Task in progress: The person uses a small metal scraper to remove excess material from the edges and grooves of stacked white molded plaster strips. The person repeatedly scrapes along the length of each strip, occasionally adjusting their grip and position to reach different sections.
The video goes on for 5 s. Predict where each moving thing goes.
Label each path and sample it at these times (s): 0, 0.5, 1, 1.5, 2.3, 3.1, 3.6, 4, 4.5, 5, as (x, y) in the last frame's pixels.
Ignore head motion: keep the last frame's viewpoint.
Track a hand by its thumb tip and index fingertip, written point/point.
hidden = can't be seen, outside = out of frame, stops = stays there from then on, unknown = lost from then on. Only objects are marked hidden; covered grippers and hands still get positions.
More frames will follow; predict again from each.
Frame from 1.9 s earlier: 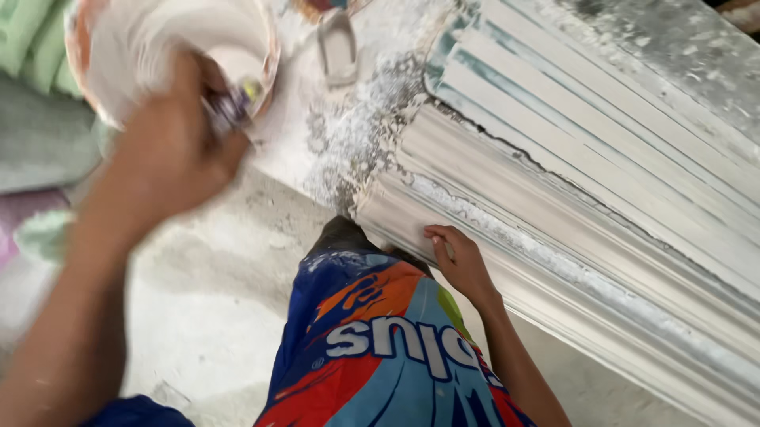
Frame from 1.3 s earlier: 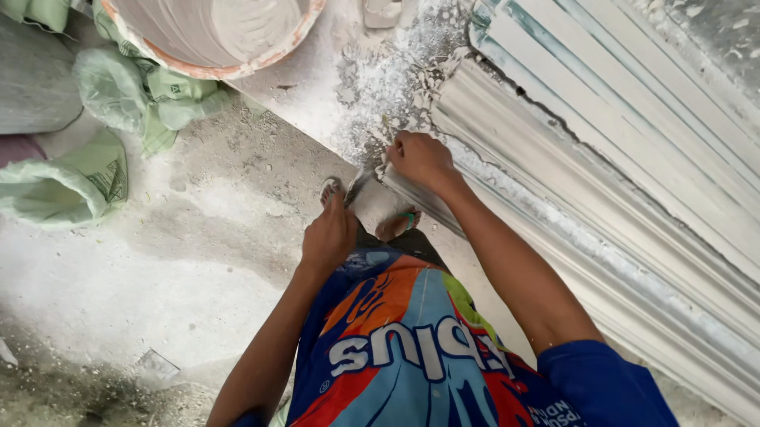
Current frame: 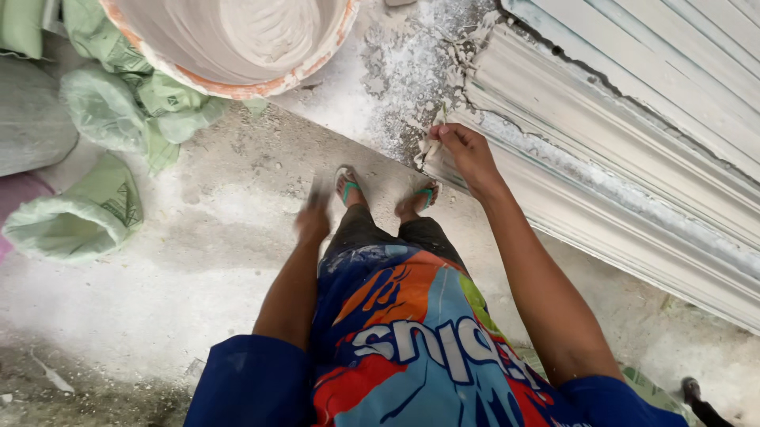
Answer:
small metal scraper with purple handle: (318, 197) (341, 178) (288, 239) (328, 219) (413, 175) (428, 165) (423, 169) (419, 170) (424, 163) (422, 159)
left hand: (322, 216)/(324, 199) (327, 173)/(339, 187) (296, 253)/(300, 241) (371, 212)/(383, 182) (399, 204)/(405, 180) (416, 191)/(416, 176) (408, 196)/(412, 176) (409, 193)/(412, 176) (415, 188)/(415, 170) (409, 188)/(411, 161)
right hand: (441, 127)/(429, 130) (437, 125)/(426, 127) (445, 122)/(435, 122) (441, 128)/(429, 134) (447, 126)/(435, 126) (445, 127)/(433, 126) (447, 124)/(436, 117) (449, 125)/(439, 116) (451, 122)/(438, 114) (444, 128)/(433, 126)

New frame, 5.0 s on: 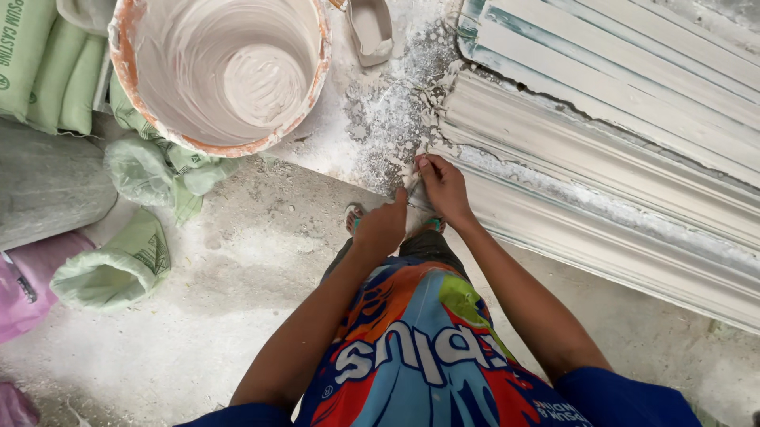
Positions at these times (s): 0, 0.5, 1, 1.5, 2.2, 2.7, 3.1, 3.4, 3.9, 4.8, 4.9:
small metal scraper with purple handle: (408, 189) (410, 198) (410, 191) (415, 184) (413, 176) (409, 181) (406, 185) (416, 181) (373, 180) (545, 208) (541, 205)
left hand: (399, 217)/(399, 192) (397, 221)/(400, 202) (392, 216)/(401, 196) (399, 212)/(406, 187) (404, 195)/(400, 168) (419, 194)/(416, 181) (425, 170)/(415, 161) (409, 166)/(413, 155) (419, 168)/(422, 170) (526, 229)/(525, 198) (521, 225)/(529, 196)
right hand: (422, 160)/(413, 159) (434, 159)/(423, 167) (440, 164)/(435, 174) (447, 171)/(451, 167) (437, 172)/(447, 171) (447, 173)/(451, 185) (449, 174)/(455, 188) (446, 176)/(452, 185) (449, 184)/(452, 184) (564, 226)/(547, 202) (559, 221)/(543, 202)

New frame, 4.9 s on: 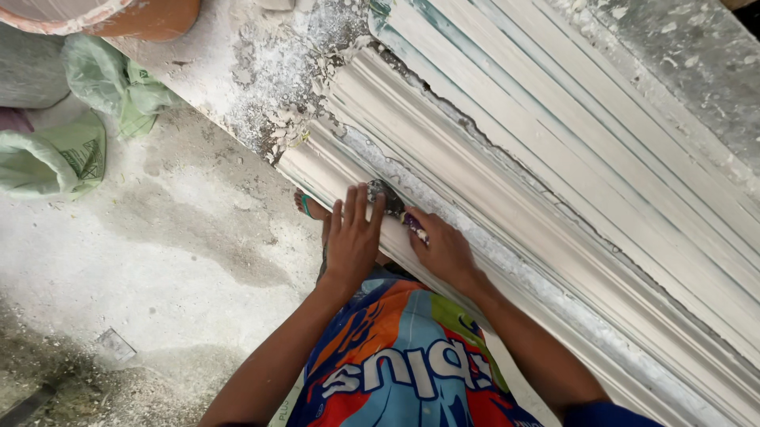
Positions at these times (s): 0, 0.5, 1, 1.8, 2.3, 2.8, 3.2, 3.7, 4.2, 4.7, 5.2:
small metal scraper with purple handle: (399, 210) (367, 176) (388, 192) (350, 160) (336, 154) (418, 190) (396, 200) (449, 237) (405, 202) (582, 351) (608, 374)
left hand: (371, 223)/(382, 194) (343, 174)/(347, 168) (365, 182)/(368, 184) (315, 148)/(321, 140) (312, 146)/(310, 127) (389, 212)/(407, 190) (389, 202)/(405, 195) (440, 228)/(457, 226) (394, 190)/(414, 199) (571, 339)/(582, 341) (595, 360)/(611, 368)
right hand: (409, 231)/(406, 209) (379, 197)/(371, 173) (397, 210)/(392, 186) (355, 176)/(348, 152) (343, 174)/(337, 145) (434, 296)/(445, 264) (502, 339)/(540, 367) (499, 330)/(540, 361) (500, 327)/(542, 362) (497, 351)/(528, 358) (615, 420)/outside

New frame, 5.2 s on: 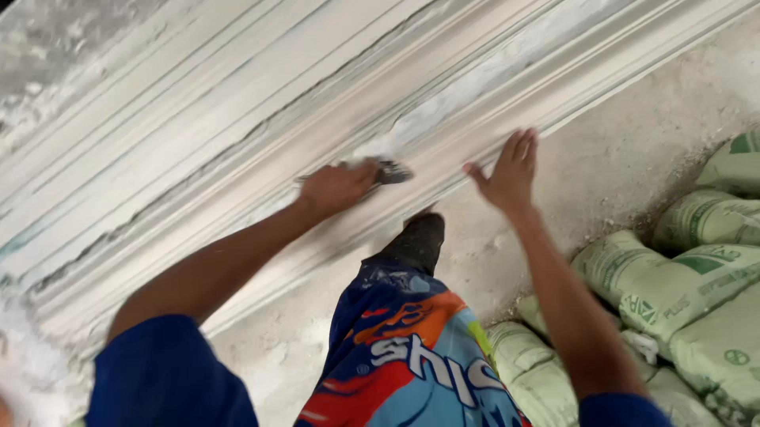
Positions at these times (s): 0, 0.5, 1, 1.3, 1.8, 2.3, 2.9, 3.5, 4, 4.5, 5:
small metal scraper with purple handle: (380, 173) (604, 29) outside outside outside outside outside outside outside outside outside
left hand: (355, 185)/(374, 168) (588, 28)/(586, 20) outside outside outside outside outside outside outside outside outside
right hand: (462, 168)/(516, 132) (577, 139)/(572, 102) outside outside outside outside outside outside outside outside outside

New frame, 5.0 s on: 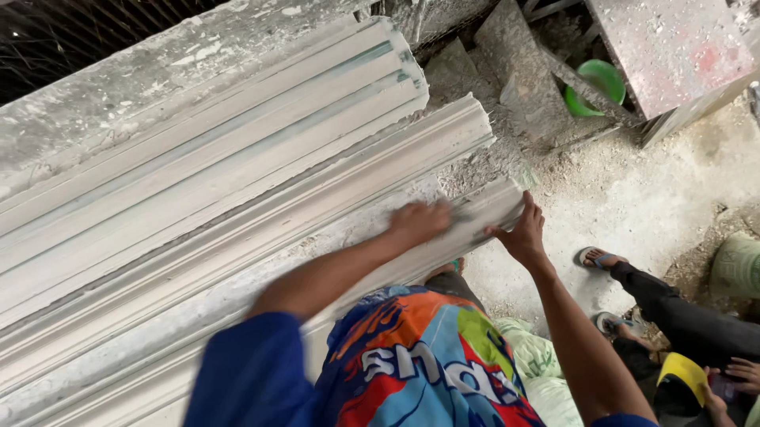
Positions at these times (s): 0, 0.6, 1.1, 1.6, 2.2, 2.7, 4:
small metal scraper with purple handle: (454, 215) hidden hidden (567, 217) (574, 237) (563, 227) (563, 172)
left hand: (438, 211)/(441, 205) (473, 194)/(467, 193) (496, 180)/(491, 181) (500, 200)/(498, 207) (445, 206)/(434, 195) (446, 209)/(437, 194) (459, 204)/(435, 179)
right hand: (483, 233)/(527, 192) (483, 230)/(525, 191) (502, 224)/(542, 196) (587, 237)/(579, 212) (589, 251)/(577, 235) (574, 236)/(562, 224) (578, 183)/(566, 175)

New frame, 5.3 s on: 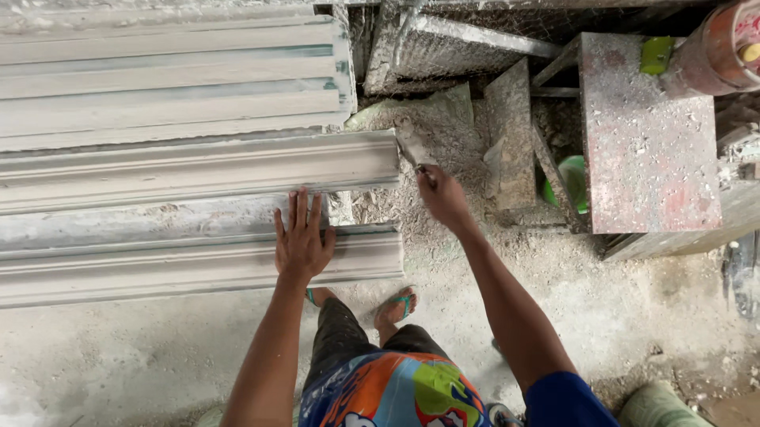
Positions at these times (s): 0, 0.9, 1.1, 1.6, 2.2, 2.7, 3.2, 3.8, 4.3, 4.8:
small metal scraper with purple handle: (417, 165) (408, 158) (407, 174) (399, 245) (217, 309) (200, 296) (181, 298) (184, 296) (190, 294) (245, 288)
long white molded plaster strip: (202, 171) (197, 177) (193, 188) (167, 169) stops
left hand: (332, 228)/(318, 193) (329, 232)/(312, 195) (327, 231)/(310, 196) (323, 233)/(320, 222) (209, 345)/(206, 319) (177, 325)/(188, 316) (158, 325)/(170, 315) (162, 325)/(172, 314) (166, 325)/(178, 314) (221, 317)/(232, 308)
right hand: (415, 178)/(415, 172) (396, 174)/(399, 174) (393, 186)/(398, 184) (387, 267)/(391, 245) (378, 280)/(383, 269) (392, 262)/(399, 250) (408, 260)/(411, 256) (317, 290)/(308, 290) (302, 294)/(284, 294) (360, 296)/(343, 286)

